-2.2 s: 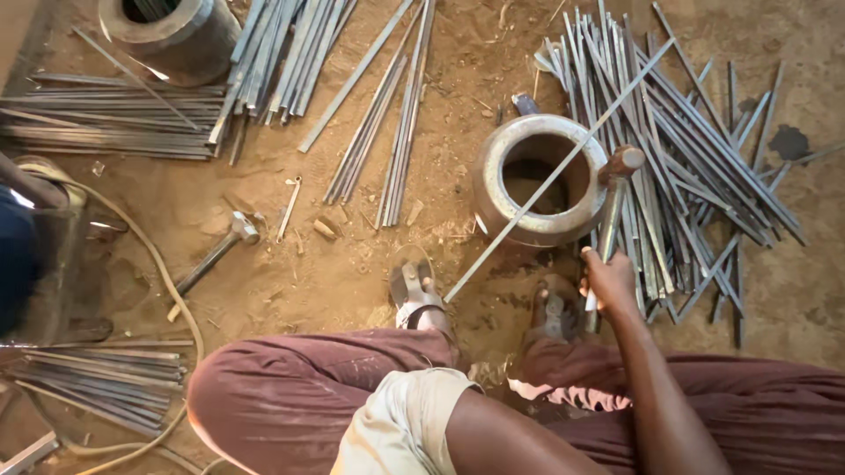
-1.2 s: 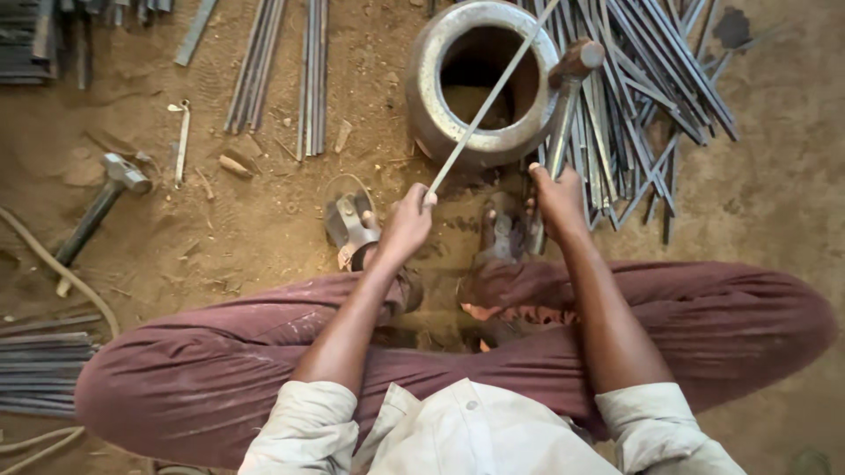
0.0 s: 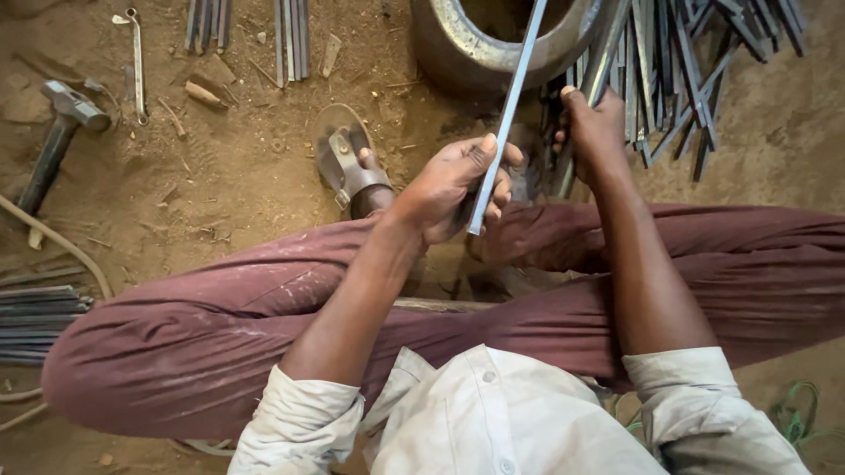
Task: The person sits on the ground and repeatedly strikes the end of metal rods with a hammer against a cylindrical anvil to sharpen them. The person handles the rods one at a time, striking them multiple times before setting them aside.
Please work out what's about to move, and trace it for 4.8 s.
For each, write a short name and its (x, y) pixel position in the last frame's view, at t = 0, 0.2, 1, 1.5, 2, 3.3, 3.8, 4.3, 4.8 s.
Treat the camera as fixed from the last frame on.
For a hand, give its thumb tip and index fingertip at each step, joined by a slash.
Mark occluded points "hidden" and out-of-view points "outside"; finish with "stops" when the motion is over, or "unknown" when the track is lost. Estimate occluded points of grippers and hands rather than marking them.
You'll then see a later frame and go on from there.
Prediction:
rusty-headed hammer with metal handle: (601, 63) (601, 63) (613, 57) (704, 18) (587, 56) (597, 59) (593, 63) stops
thin square metal rod: (522, 73) (524, 79) (510, 22) outside outside (518, 50) (518, 62) (525, 69) (523, 59)
left hand: (489, 138)/(514, 160) (495, 141)/(519, 162) (482, 164)/(484, 157) (417, 27)/outside (462, 119)/(450, 124) (498, 109)/(520, 102) (501, 109)/(522, 101) (518, 118)/(527, 112) (503, 117)/(521, 126)
right hand: (567, 90)/(571, 98) (569, 88)/(572, 96) (588, 75)/(586, 89) (656, 56)/(650, 75) (558, 89)/(557, 102) (560, 95)/(565, 105) stops

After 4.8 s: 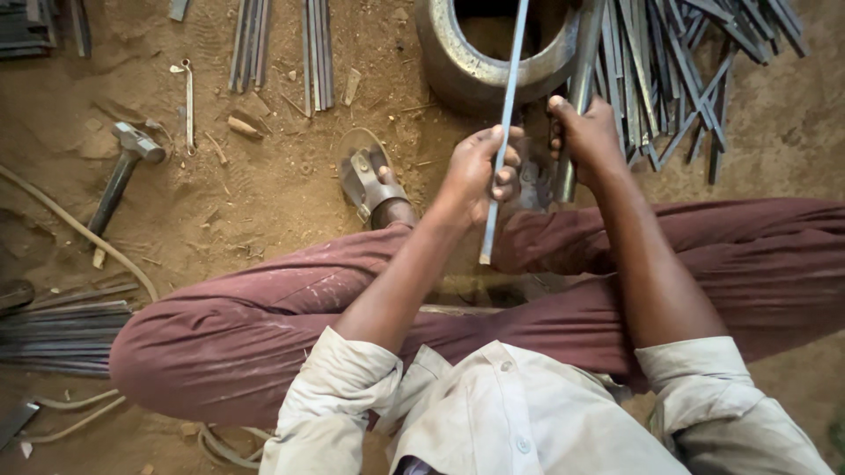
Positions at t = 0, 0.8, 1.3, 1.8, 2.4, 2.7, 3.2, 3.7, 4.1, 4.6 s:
rusty-headed hammer with metal handle: (584, 73) (583, 62) (583, 59) (555, 51) (572, 48) (630, 16) (625, 27) (583, 53) (592, 56) (672, 73)
thin square metal rod: (514, 73) (513, 46) (509, 18) (507, 28) (503, 25) (504, 33) (502, 37) (501, 43) (512, 20) (588, 14)
left hand: (499, 127)/(517, 134) (498, 130)/(502, 151) (491, 105)/(492, 128) (493, 104)/(491, 120) (481, 122)/(479, 138) (479, 131)/(483, 153) (463, 137)/(477, 158) (481, 134)/(479, 151) (483, 139)/(485, 155) (580, 103)/(576, 109)
right hand: (551, 100)/(558, 109) (551, 103)/(560, 113) (559, 107)/(585, 97) (545, 103)/(550, 104) (555, 96)/(569, 114) (587, 72)/(601, 90) (587, 77)/(595, 96) (561, 97)/(575, 108) (564, 101)/(573, 115) (654, 78)/(650, 95)

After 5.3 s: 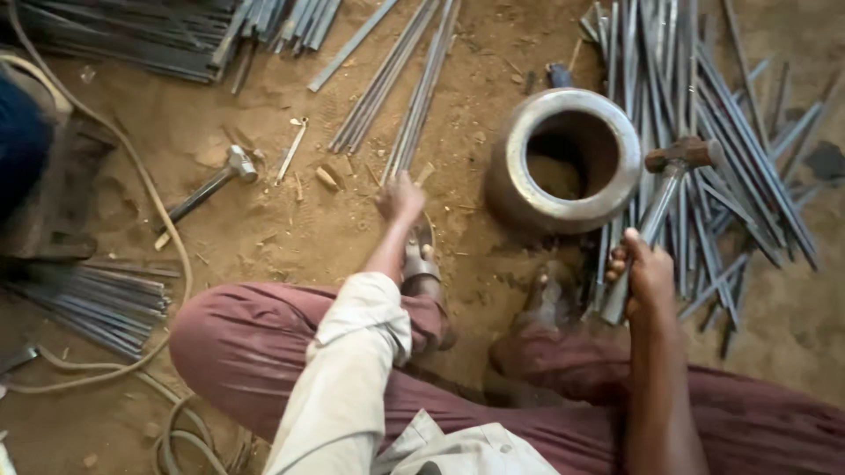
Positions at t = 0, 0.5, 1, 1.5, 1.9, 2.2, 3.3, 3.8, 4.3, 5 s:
rusty-headed hammer with metal handle: (654, 218) (615, 208) (612, 209) (610, 211) (610, 210) (609, 208) (612, 202) (618, 196) stops
thin square metal rod: hidden hidden hidden hidden hidden hidden (568, 156) (557, 174) (574, 180) (576, 196)
small bundle of metal rods: (422, 86) (412, 49) (408, 75) (406, 69) (399, 89) (402, 119) stops
left hand: (417, 186)/(406, 180) (402, 138)/(388, 146) (402, 118)/(395, 127) (407, 113)/(394, 128) (395, 118)/(392, 125) (402, 93)/(394, 104) (520, 250)/(508, 259) (503, 274)/(497, 274) (547, 260)/(562, 268) (556, 268)/(560, 275)
right hand: (630, 233)/(626, 244) (588, 237)/(593, 246) (586, 235)/(588, 242) (582, 240)/(584, 249) (581, 237)/(583, 244) (581, 236)/(583, 243) (587, 225)/(587, 236) (591, 222)/(594, 230) (595, 222)/(595, 226) (595, 221)/(599, 226)

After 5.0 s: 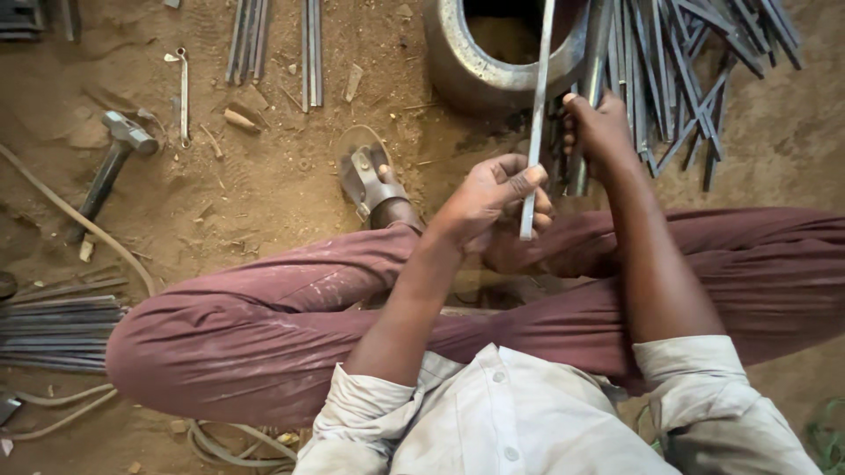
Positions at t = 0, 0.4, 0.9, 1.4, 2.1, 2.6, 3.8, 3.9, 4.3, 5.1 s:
rusty-headed hammer with metal handle: (594, 66) (592, 66) (593, 65) (594, 69) (579, 64) (596, 33) (582, 17) (611, 12) outside (563, 34)
thin square metal rod: (543, 73) (545, 74) (547, 78) (520, 62) (526, 6) outside outside outside (507, 16) (493, 34)
left hand: (533, 170)/(538, 175) (538, 173)/(535, 177) (552, 188)/(528, 183) (493, 157)/(488, 165) (482, 91)/(482, 106) (478, 79)/(476, 94) (423, 145)/(422, 161) (420, 143)/(421, 160) (414, 166)/(414, 182) (390, 191)/(392, 204)
right hand: (567, 98)/(572, 102) (565, 97)/(569, 99) (565, 97)/(570, 99) (566, 103)/(571, 101) (558, 101)/(568, 101) (563, 73)/(575, 81) (557, 69)/(572, 82) (569, 65)/(578, 76) outside (562, 82)/(575, 80)

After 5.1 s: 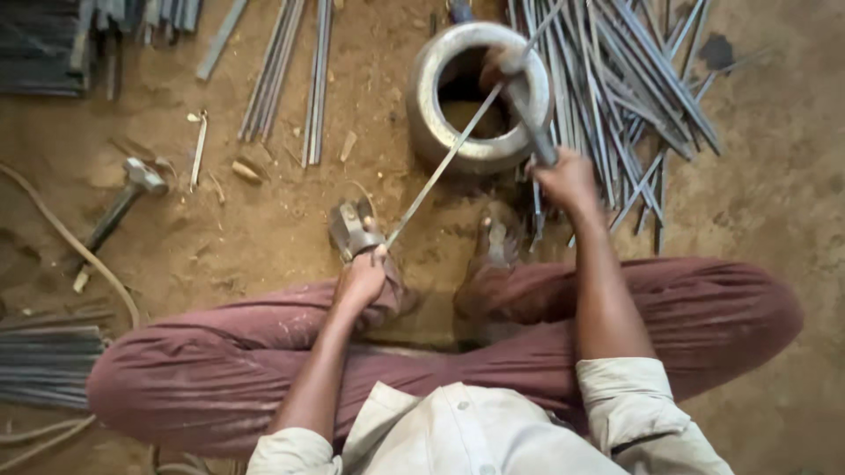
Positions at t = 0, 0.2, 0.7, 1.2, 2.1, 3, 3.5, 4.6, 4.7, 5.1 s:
rusty-headed hammer with metal handle: (531, 125) (648, 65) (561, 101) (545, 106) (706, 107) (705, 103) (739, 72) (570, 141) (568, 149) (557, 155)
thin square metal rod: (475, 121) (461, 124) (443, 140) (424, 146) (498, 88) (465, 106) (463, 99) (485, 115) (489, 124) (500, 130)
left hand: (380, 242)/(380, 256) (359, 249)/(357, 261) (321, 251)/(319, 262) (306, 257)/(303, 279) (407, 173)/(400, 193) (356, 199)/(343, 208) (344, 208)/(338, 210) (439, 225)/(439, 240) (450, 229)/(451, 244) (477, 231)/(479, 248)
right hand: (531, 162)/(542, 161) (587, 118)/(596, 130) (534, 141)/(548, 147) (531, 152)/(544, 154) (598, 133)/(606, 123) (594, 112)/(603, 108) (613, 100)/(626, 95) (548, 177)/(555, 181) (542, 180)/(554, 185) (538, 189)/(548, 191)

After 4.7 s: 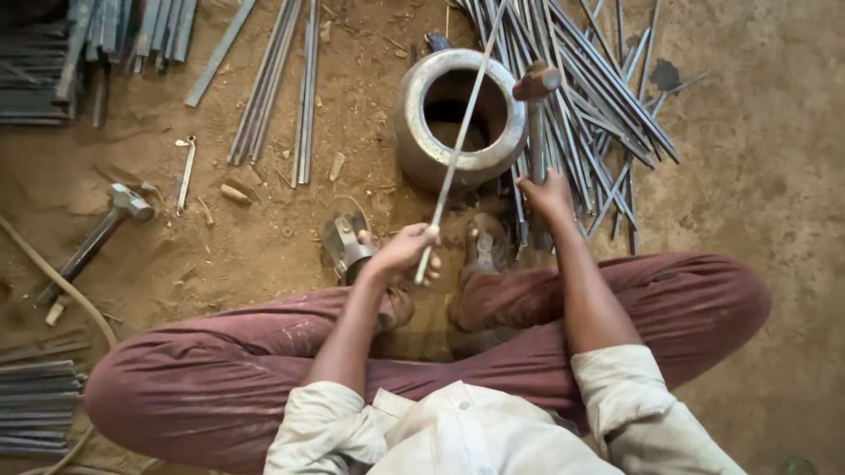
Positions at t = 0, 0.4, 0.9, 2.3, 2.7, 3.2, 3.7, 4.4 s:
rusty-headed hammer with metal handle: (537, 148) (528, 154) (523, 163) (524, 166) (524, 165) (525, 167) (523, 167) (518, 161)
thin square metal rod: (465, 125) (475, 127) (475, 129) (486, 160) (487, 162) (487, 167) (487, 166) (465, 148)
left hand: (435, 225)/(437, 240) (461, 223)/(464, 239) (457, 222)/(468, 236) (477, 189)/(498, 204) (477, 190)/(500, 205) (478, 190)/(496, 207) (484, 195)/(493, 213) (447, 221)/(453, 230)
right hand: (517, 178)/(528, 183) (513, 187)/(523, 188) (508, 190)/(516, 190) (507, 186)/(512, 190) stops

